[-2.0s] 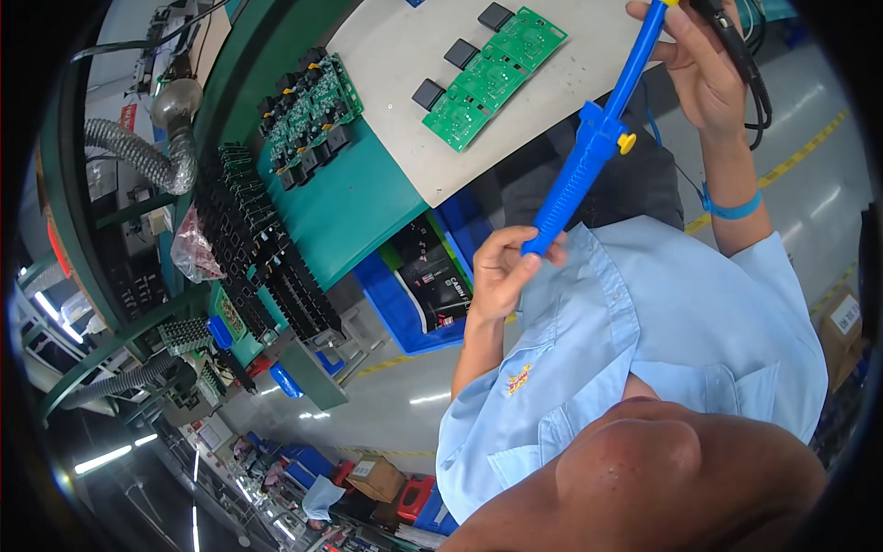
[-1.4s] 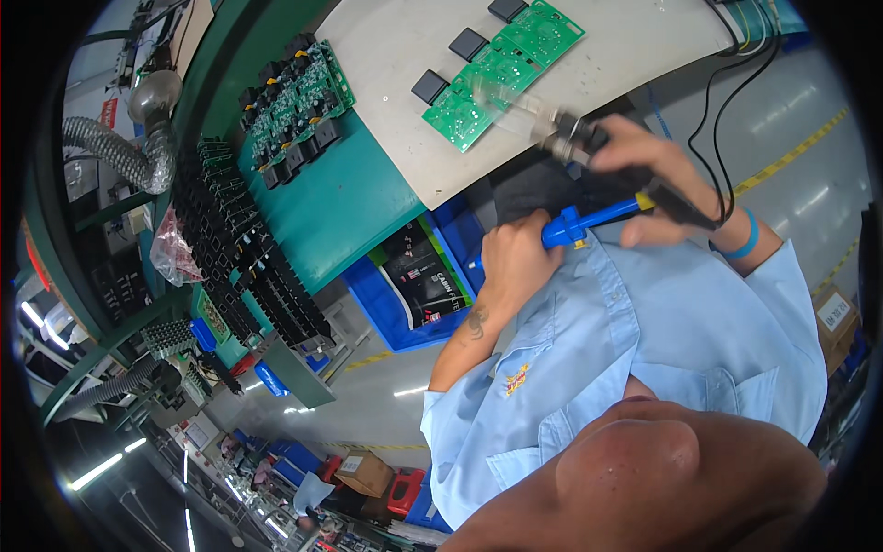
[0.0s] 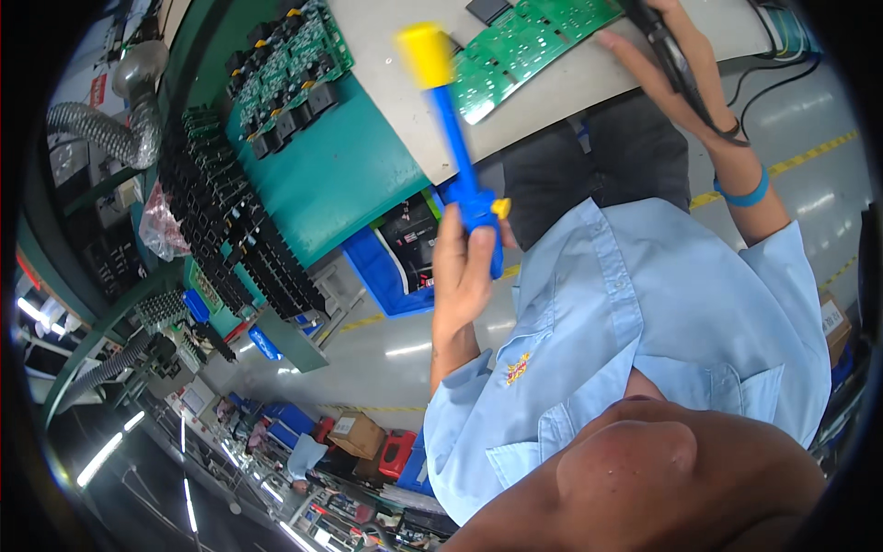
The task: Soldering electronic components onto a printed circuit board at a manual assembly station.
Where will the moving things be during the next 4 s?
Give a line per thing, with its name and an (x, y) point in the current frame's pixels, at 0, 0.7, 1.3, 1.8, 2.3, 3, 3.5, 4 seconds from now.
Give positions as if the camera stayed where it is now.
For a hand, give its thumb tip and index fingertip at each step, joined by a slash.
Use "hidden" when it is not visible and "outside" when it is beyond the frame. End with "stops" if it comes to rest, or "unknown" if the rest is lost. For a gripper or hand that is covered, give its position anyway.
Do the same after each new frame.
black soldering iron with solder feed tube: (665, 52) (660, 103) (645, 96) (650, 96) (651, 98) (649, 102) (667, 88) (673, 9)
blue desoldering pump with yellow cap: (473, 200) (297, 124) (300, 116) (311, 104) (320, 92) (329, 92) (262, 173) (79, 172)
green circuit board with three black connectors: (527, 46) (507, 57) stops
left hand: (502, 228)/(490, 199) (223, 260)/(263, 75) (221, 246)/(249, 81) (252, 270)/(273, 49) (268, 266)/(300, 25) (273, 266)/(306, 25) (217, 345)/(204, 141) (118, 164)/(86, 179)
right hand: (623, 44)/outside (648, 134)/(635, 89) (639, 129)/(623, 91) (641, 130)/(628, 91) (641, 132)/(628, 92) (641, 135)/(625, 94) (653, 128)/(641, 76) (646, 8)/outside

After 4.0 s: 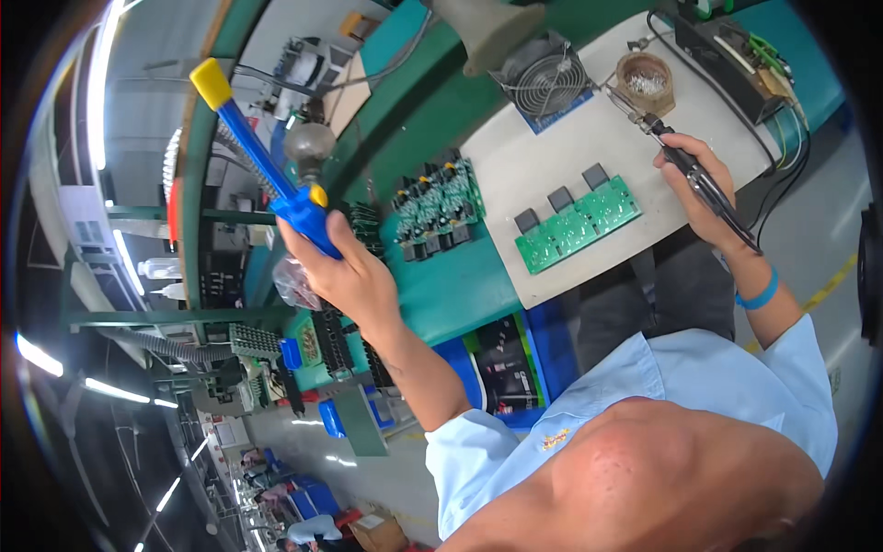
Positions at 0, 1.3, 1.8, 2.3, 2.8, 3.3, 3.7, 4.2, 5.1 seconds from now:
black soldering iron with solder feed tube: (686, 166) (678, 196) (676, 213) (659, 211) (658, 212) (656, 208) (660, 212) (664, 219) (676, 200)
green circuit board with three black connectors: (575, 224) (592, 206) (578, 227) (594, 224) (587, 227) (585, 225) (588, 225) (584, 226) (577, 208)
left hand: (330, 221)/(296, 214) (567, 238)/(557, 203) (585, 270)/(582, 258) (577, 257)/(576, 246) (575, 263)/(578, 249) (575, 258)/(576, 246) (575, 251)/(574, 245) (584, 261)/(577, 238) (547, 243)/(561, 213)
right hand: (667, 172)/(663, 140) (634, 202)/(635, 160) (640, 214)/(643, 178) (630, 216)/(627, 184) (635, 229)/(625, 193) (630, 223)/(623, 188) (629, 215)/(627, 185) (624, 212)/(620, 179) (618, 175)/(608, 137)

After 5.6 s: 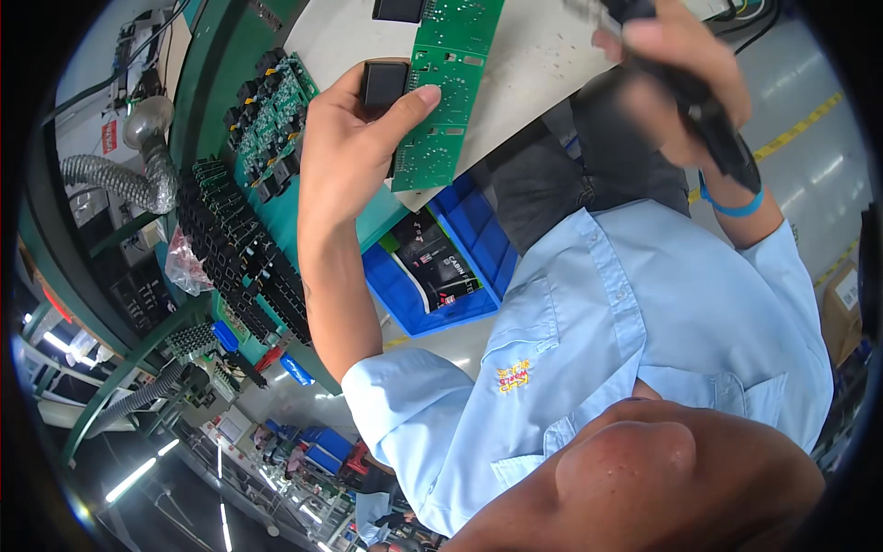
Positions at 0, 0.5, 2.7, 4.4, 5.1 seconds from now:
black soldering iron with solder feed tube: (669, 76) (604, 119) (617, 109) (613, 28) (611, 25)
green circuit board with three black connectors: (447, 76) (455, 94) (459, 96) (488, 107) (496, 104)
left hand: (427, 102)/(413, 77) (443, 98)/(438, 76) (447, 106)/(446, 88) (450, 171)/(415, 137) (476, 172)/(438, 144)
right hand: (612, 86)/(616, 33) (597, 143)/(583, 127) (611, 130)/(594, 118) (568, 73)/outside (585, 94)/outside

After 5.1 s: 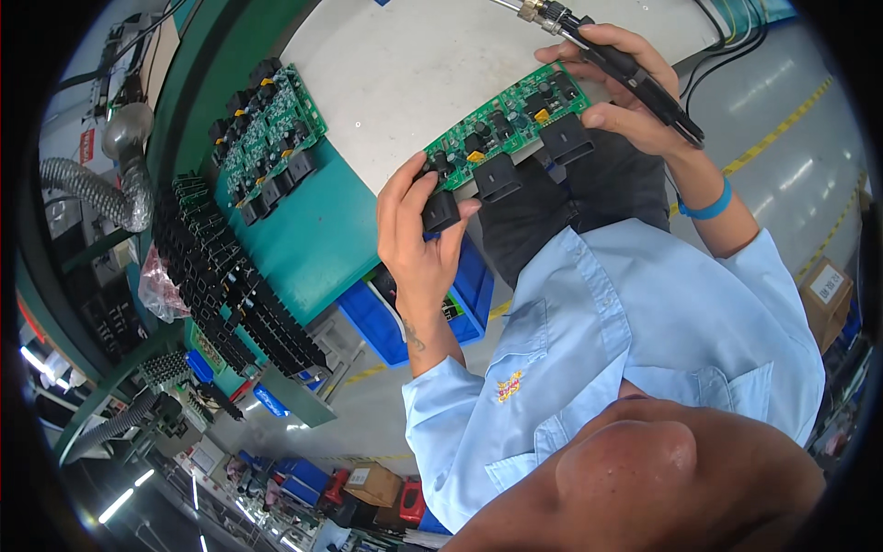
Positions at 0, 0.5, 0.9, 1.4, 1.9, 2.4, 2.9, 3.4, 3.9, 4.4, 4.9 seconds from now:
black soldering iron with solder feed tube: (614, 63) (605, 50) (624, 34) (596, 34) (602, 34) (606, 23) (608, 17) (611, 5) outside outside (567, 32)
green circuit board with three black connectors: (499, 134) (479, 127) (196, 26) hidden hidden hidden hidden hidden hidden hidden hidden
green circuit board with three black connectors: (257, 117) (257, 117) (257, 117) (257, 117) (257, 117) (232, 110) (196, 102) (474, 10) (443, 3) outside (476, 49)
green circuit board with three black connectors: (275, 156) (275, 156) (275, 156) (275, 156) (274, 145) (227, 166) (158, 206) (441, 86) (419, 86) (352, 118) (274, 170)
left hand: (473, 200)/(439, 171) (431, 188)/(404, 174) (226, 116)/(198, 106) (293, 159)/(245, 135) (306, 181)/(271, 134) (250, 183)/(233, 153) (197, 225)/(165, 204) (433, 85)/(375, 70) (434, 63)/(377, 67) (352, 120)/(320, 119) (260, 168)/(243, 167)
right hand: (585, 127)/(578, 27) (581, 100)/(572, 5) (580, 68)/(586, 1) (564, 63)/(558, 10) (575, 47)/(561, 6) (557, 24)/outside (566, 34)/outside (515, 50)/outside (495, 22)/outside outside (504, 47)/outside

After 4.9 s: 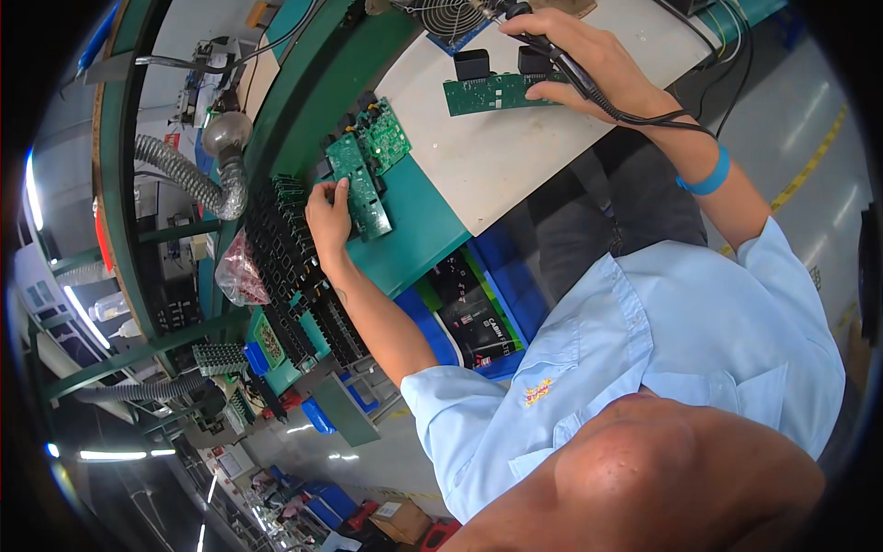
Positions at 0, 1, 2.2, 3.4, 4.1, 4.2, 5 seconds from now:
black soldering iron with solder feed tube: (566, 66) (603, 87) (593, 87) (588, 76) (620, 135) stops
green circuit board with three black connectors: (508, 88) (533, 141) (548, 129) (520, 111) (498, 145) stops
left hand: (346, 184)/(330, 182) (499, 186)/(477, 175) (513, 171)/(511, 115) (528, 122)/(524, 80) (524, 102)/(524, 82) stops
right hand: (525, 84)/(505, 26) (583, 154)/(559, 68) (575, 126)/(558, 75) (568, 106)/(559, 61) (612, 145)/(601, 124) stops

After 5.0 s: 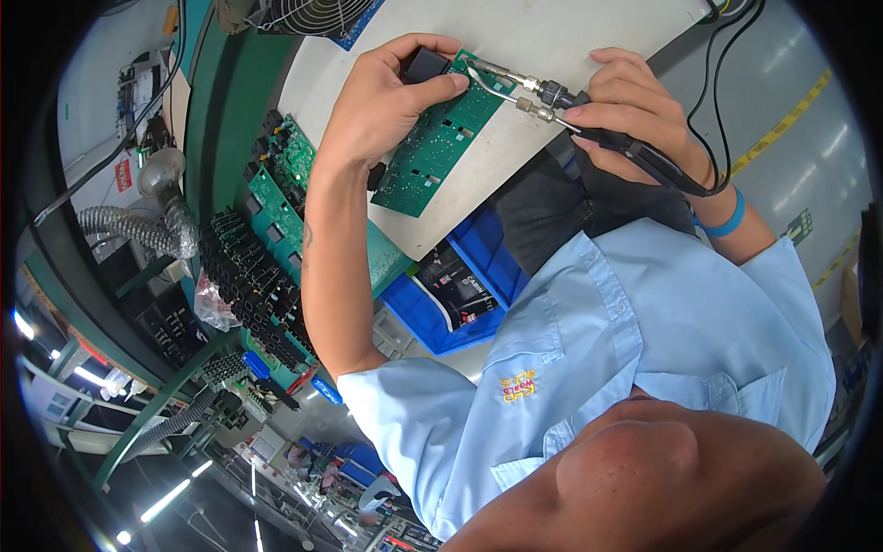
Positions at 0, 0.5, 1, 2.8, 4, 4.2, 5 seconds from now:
black soldering iron with solder feed tube: (593, 126) (610, 75) (604, 113) (590, 29) (595, 117) (608, 126) (604, 129)
green circuit board with three black connectors: (439, 137) (439, 136) (438, 134) (461, 154) (483, 170) stops
left hand: (460, 85)/(458, 56) (460, 85)/(457, 59) (456, 83)/(454, 55) (479, 159)/(477, 92) (467, 221)/(421, 187) (475, 215)/(418, 184) (478, 213)/(435, 187)
right hand: (582, 132)/(566, 118) (592, 79)/(576, 45) (590, 120)/(571, 98) (474, 135)/(429, 104) (568, 177)/(544, 114) (576, 180)/(554, 126) (578, 183)/(554, 132)

